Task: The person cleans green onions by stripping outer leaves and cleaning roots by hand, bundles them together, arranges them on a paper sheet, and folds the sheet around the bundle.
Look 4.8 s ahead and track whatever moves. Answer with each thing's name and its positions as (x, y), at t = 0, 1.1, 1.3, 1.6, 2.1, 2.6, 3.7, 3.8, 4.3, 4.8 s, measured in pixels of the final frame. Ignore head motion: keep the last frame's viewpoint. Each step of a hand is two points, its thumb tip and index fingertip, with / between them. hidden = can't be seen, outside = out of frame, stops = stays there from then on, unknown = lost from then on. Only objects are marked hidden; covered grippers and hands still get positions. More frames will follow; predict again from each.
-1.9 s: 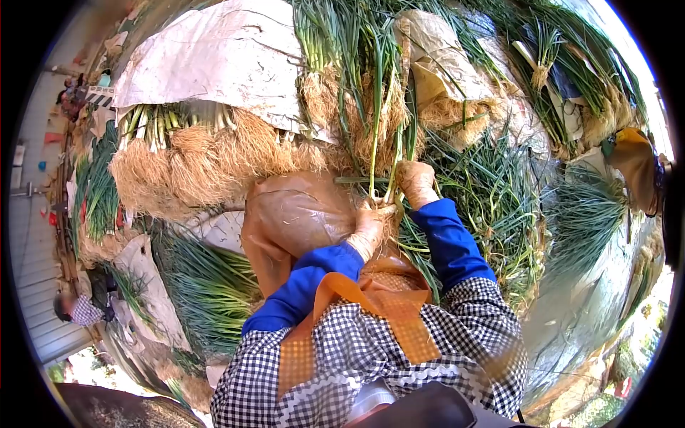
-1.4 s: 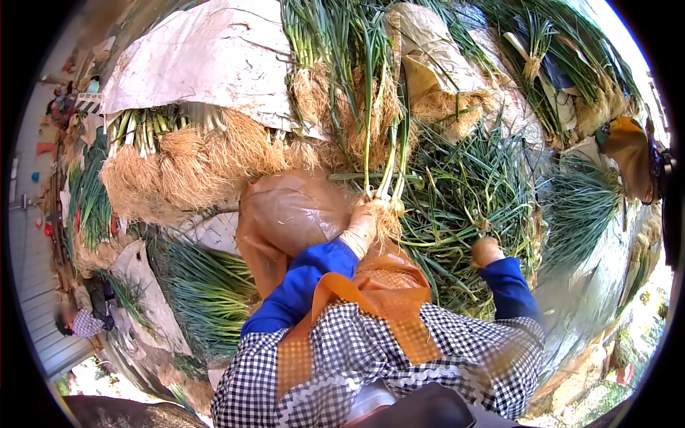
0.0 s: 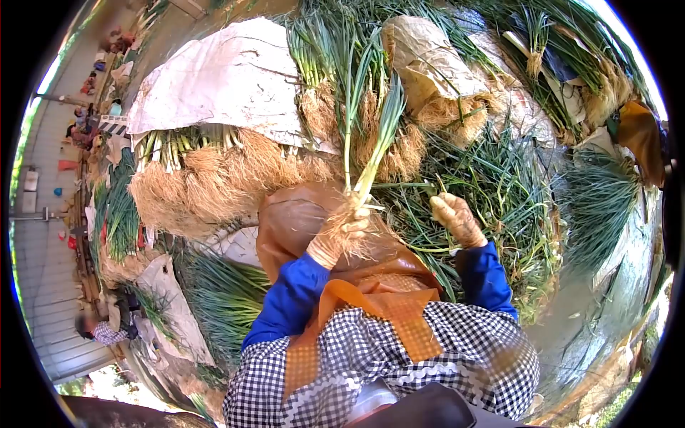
small bunch of green onions: (362, 160) (266, 135) (315, 141) (336, 144) (339, 145) (336, 146) (329, 145) (330, 147) (331, 148) (323, 141)
single green onion: hidden (396, 90) (397, 121) (393, 127) (393, 129) (392, 131) (408, 135) (409, 136) (392, 136) (377, 132)
left hand: (353, 198)/(371, 200) (320, 192)/(326, 176) (374, 203)/(379, 194) (391, 211)/(395, 202) (392, 212)/(396, 204) (390, 207)/(393, 200) (374, 208)/(383, 201) (375, 208)/(383, 200) (378, 204)/(381, 197) (373, 204)/(375, 196)
right hand: (430, 203)/(433, 213) (395, 113)/(390, 116) (396, 163)/(385, 159) (390, 151)/(397, 150) (393, 145)/(404, 153) (401, 150)/(398, 165) (400, 152)/(396, 154) (399, 151)/(394, 155) (397, 213)/(394, 210) (375, 192)/(380, 193)

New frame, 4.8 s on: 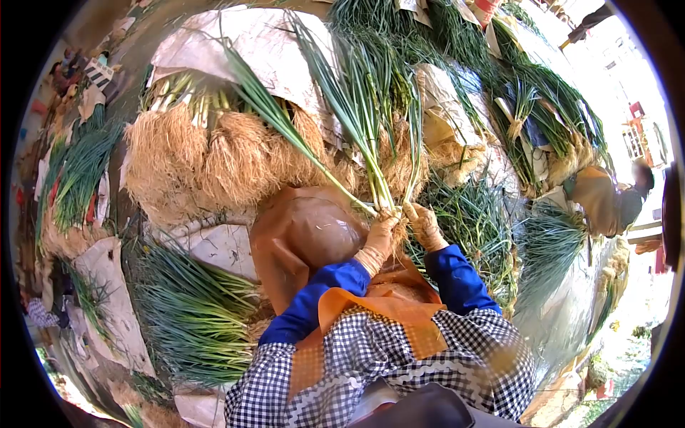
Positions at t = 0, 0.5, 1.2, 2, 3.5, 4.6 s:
small bunch of green onions: (362, 150) (369, 155) (363, 207) (205, 344) hidden hidden
left hand: (397, 216)/(398, 210) (400, 222)/(403, 215) (349, 288)/(350, 281) (238, 352)/(234, 344) (196, 388)/(195, 385) (316, 417)/(315, 416)
right hand: (405, 205)/(403, 208) (414, 219)/(418, 211) (379, 227)/(344, 226) (186, 288)/(186, 280) (247, 230)/(245, 219) unknown

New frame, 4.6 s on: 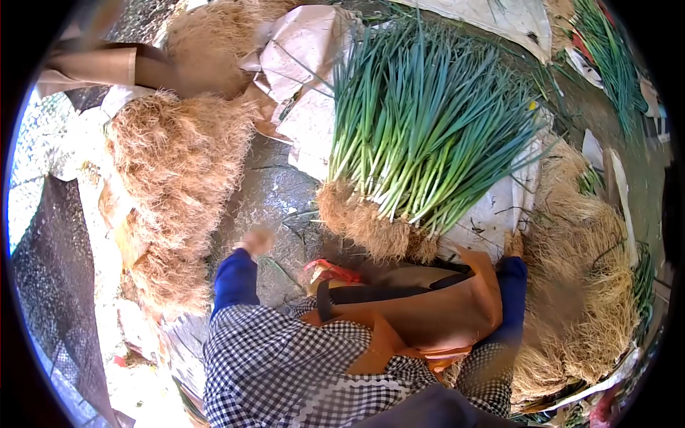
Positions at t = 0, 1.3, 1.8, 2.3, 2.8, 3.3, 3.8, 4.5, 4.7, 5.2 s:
large bundle of cleaned green onions: (417, 144) (417, 144) (417, 144) (417, 144) (417, 144) (417, 144) (417, 144) (417, 144) (423, 138) (444, 160)
white wrapping sheet: (498, 209) (498, 209) (498, 209) (498, 209) (498, 209) (498, 209) (491, 205) (484, 181) (505, 186) (450, 129)
left hand: (263, 223)/(263, 220) (348, 185)/(346, 176) (341, 170)/(335, 178) (376, 222)/(372, 214) (370, 232)/(370, 234) (294, 157)/(288, 155) (319, 125)/(323, 117) (329, 104)/(332, 96) (343, 109)/(347, 101) (459, 167)/(439, 155)

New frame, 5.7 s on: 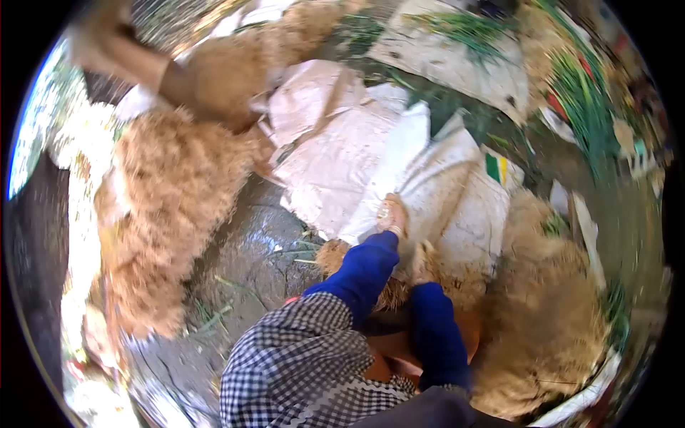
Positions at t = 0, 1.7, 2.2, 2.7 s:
large bundle of cleaned green onions: (396, 203) (85, 258) (120, 237) (120, 229)
white wrapping sheet: (412, 182) (55, 251) (93, 234) (95, 220)
stained white cover sheet: hidden (100, 208) (93, 204) (101, 192)
left hand: (394, 197)/(396, 204) (59, 264)/(57, 259) (93, 237)/(92, 235) (86, 220)/(87, 217)
right hand: (409, 247)/(409, 240) (120, 247)/(124, 243) (109, 209)/(116, 199) (120, 189)/(127, 188)

